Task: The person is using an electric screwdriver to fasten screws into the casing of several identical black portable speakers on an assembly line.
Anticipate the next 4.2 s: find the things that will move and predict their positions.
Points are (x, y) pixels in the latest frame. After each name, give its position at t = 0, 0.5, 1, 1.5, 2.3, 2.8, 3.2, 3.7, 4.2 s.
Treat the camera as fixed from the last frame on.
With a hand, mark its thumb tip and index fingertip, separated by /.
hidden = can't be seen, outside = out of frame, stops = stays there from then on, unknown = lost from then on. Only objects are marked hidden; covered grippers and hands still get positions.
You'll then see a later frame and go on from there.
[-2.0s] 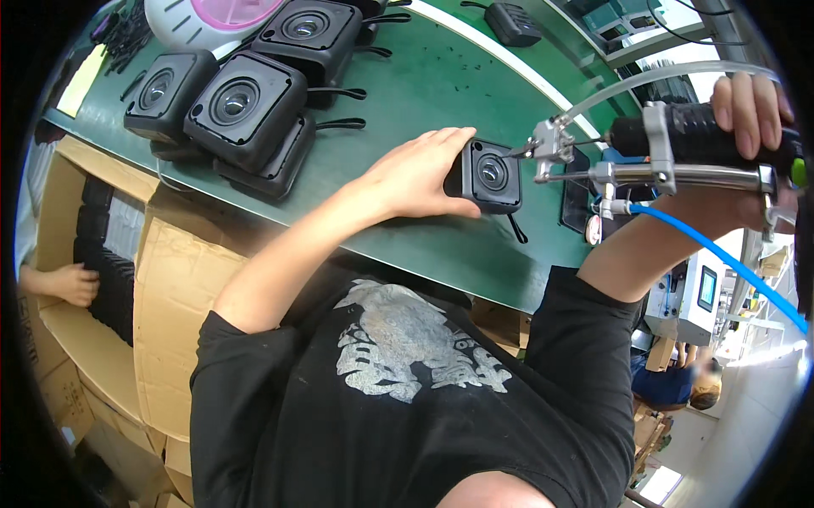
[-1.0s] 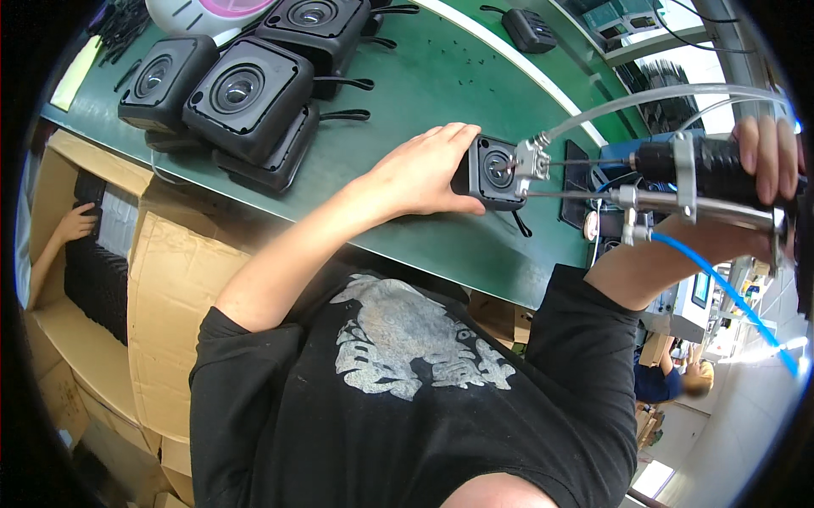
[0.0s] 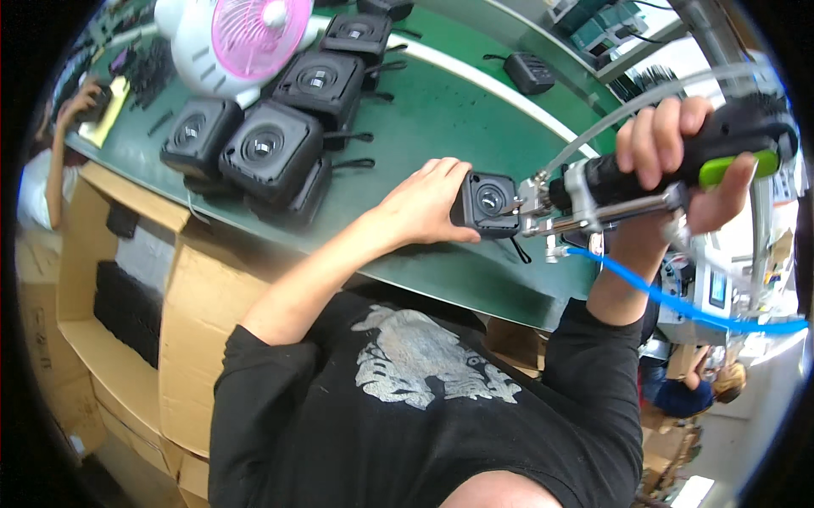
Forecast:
black and green electric screwdriver: (630, 171) (694, 133) (683, 122) (683, 114) (700, 142) (656, 125) (630, 132) (617, 141) (659, 207)
black portable speaker with strap: (487, 203) (567, 165) (616, 121) (607, 126) stops
black portable speaker with strap: (528, 72) (528, 72) (528, 72) (531, 79) (497, 190) (489, 213) stops
left hand: (469, 239)/(465, 163) (502, 179)/(521, 114) (574, 114)/(573, 70) (528, 94)/(547, 95) (483, 225)/(476, 141) (483, 259)/(486, 172) (476, 252)/(482, 181) stops
right hand: (763, 178)/(702, 121) (686, 115)/(665, 107) (703, 182)/(656, 129) (691, 161)/(659, 123) (688, 126)/(667, 123) (767, 150)/(714, 90) (752, 152)/(691, 88) (731, 142)/(678, 102) (774, 288)/(744, 171)

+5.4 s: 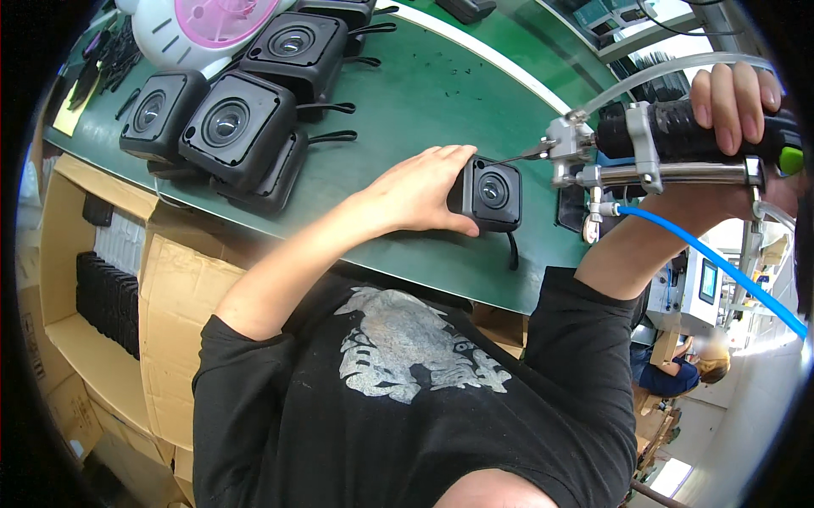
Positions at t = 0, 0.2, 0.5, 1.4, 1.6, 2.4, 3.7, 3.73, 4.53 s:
black and green electric screwdriver: (680, 131) (656, 122) (605, 122) (660, 207) (618, 197) (705, 125) (702, 96) (701, 94) (699, 138)
black portable speaker with strap: (487, 194) (486, 194) (487, 194) (487, 194) (488, 194) (538, 146) (604, 99) stops
black portable speaker with strap: (467, 9) (467, 9) (467, 9) (467, 9) (467, 9) (467, 9) (533, 31) (541, 29) (486, 187)
left hand: (469, 231)/(469, 146) (470, 230)/(470, 150) (471, 230)/(470, 153) (468, 227)/(471, 151) (470, 227)/(471, 152) (502, 169)/(531, 100) (517, 46)/(551, 21) (525, 49)/(559, 16) (464, 232)/(462, 142)

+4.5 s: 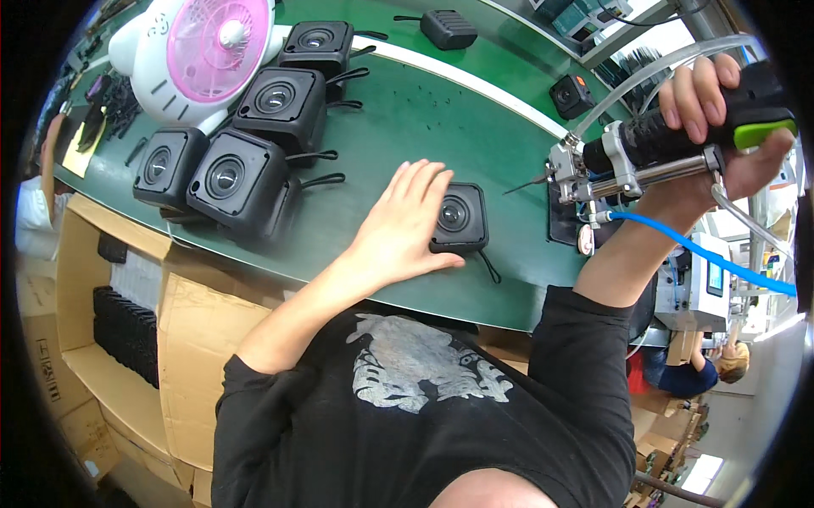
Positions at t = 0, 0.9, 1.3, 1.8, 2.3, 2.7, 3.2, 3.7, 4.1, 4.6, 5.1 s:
black and green electric screwdriver: (661, 133) (641, 144) (655, 216) (600, 218) (668, 163) (612, 128) (564, 133) (643, 202) (630, 206) (574, 205) (719, 135)
black portable speaker with strap: (455, 217) (465, 219) (467, 218) (467, 218) (467, 214) (466, 215) (466, 215) stops
left hand: (454, 257)/(443, 173) (450, 245)/(458, 179) (451, 245)/(459, 178) (451, 243)/(458, 178) (462, 249)/(450, 165) (459, 251)/(445, 172) (460, 251)/(445, 173) (461, 251)/(445, 174) (462, 251)/(446, 176) (464, 252)/(448, 178) (474, 258)/(477, 168)
right hand: (789, 196)/(728, 90) (772, 151)/(718, 86) (789, 271)/(757, 163) (728, 273)/(682, 198) unknown

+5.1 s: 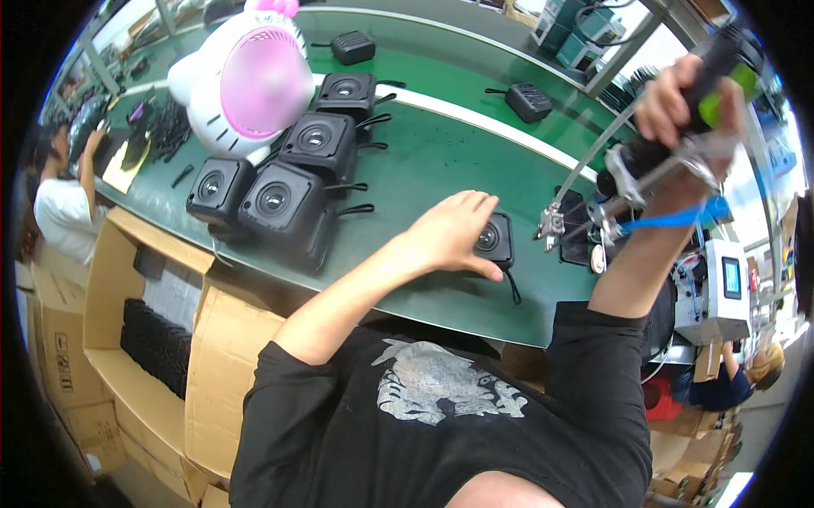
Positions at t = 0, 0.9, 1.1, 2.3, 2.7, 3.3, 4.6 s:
black and green electric screwdriver: (674, 121) (598, 76) (619, 77) (670, 140) (665, 120) (607, 148) (618, 219)
black portable speaker with strap: (487, 240) (493, 84) (506, 105) stops
black portable speaker with strap: (528, 102) (528, 102) (528, 102) (496, 210) (476, 245) (492, 247) (494, 246)
left hand: (490, 278)/(490, 198) (489, 79)/(471, 44) (519, 112)/(557, 84) (493, 242)/(486, 171) (466, 282)/(454, 208) (481, 279)/(486, 213) (487, 277)/(485, 215)
right hand: (732, 88)/(681, 74) (599, 112)/(581, 99) (617, 117)/(594, 103) (656, 136)/(636, 116) (687, 98)/(650, 98) (731, 138)/(653, 93) (721, 272)/(692, 183)

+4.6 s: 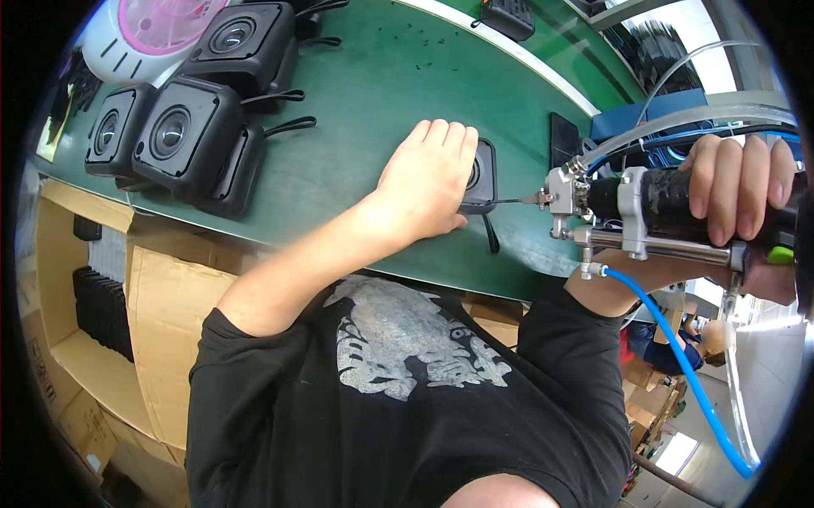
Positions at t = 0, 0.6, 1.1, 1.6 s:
black and green electric screwdriver: (674, 203) (730, 183) (657, 91) (584, 91)
left hand: (459, 211)/(465, 136) (478, 218)/(464, 113) (447, 214)/(440, 127) (452, 218)/(437, 131)

